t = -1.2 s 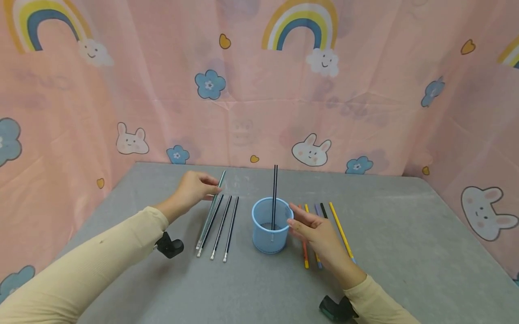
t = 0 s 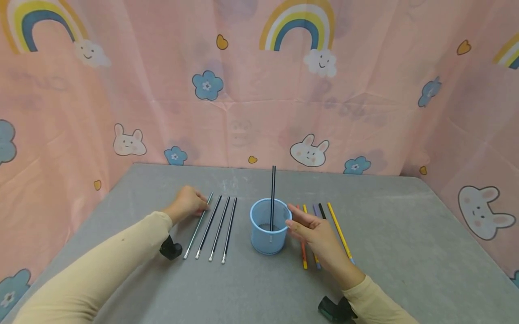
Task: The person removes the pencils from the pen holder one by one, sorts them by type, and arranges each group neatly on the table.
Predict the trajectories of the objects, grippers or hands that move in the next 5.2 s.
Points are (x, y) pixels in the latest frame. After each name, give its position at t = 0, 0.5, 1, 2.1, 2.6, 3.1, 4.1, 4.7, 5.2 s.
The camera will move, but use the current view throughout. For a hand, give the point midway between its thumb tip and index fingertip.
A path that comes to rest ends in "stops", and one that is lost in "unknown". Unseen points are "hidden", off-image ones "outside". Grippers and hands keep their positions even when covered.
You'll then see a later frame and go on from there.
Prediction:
dark blue striped pencil: (272, 203) (272, 203) (272, 203) (273, 203) (271, 198) (266, 186) (235, 172) (216, 182) (201, 198)
left hand: (216, 205) (216, 206) (256, 184) (283, 182) (280, 174) (274, 160) (242, 145) (230, 155) (220, 172)

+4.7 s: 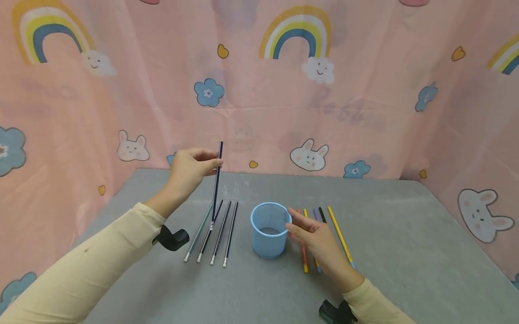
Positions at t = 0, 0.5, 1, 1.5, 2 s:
dark blue striped pencil: (217, 185) (202, 202) (190, 222) (190, 230) (190, 230)
left hand: (230, 159) (221, 176) (213, 198) (211, 208) (210, 209)

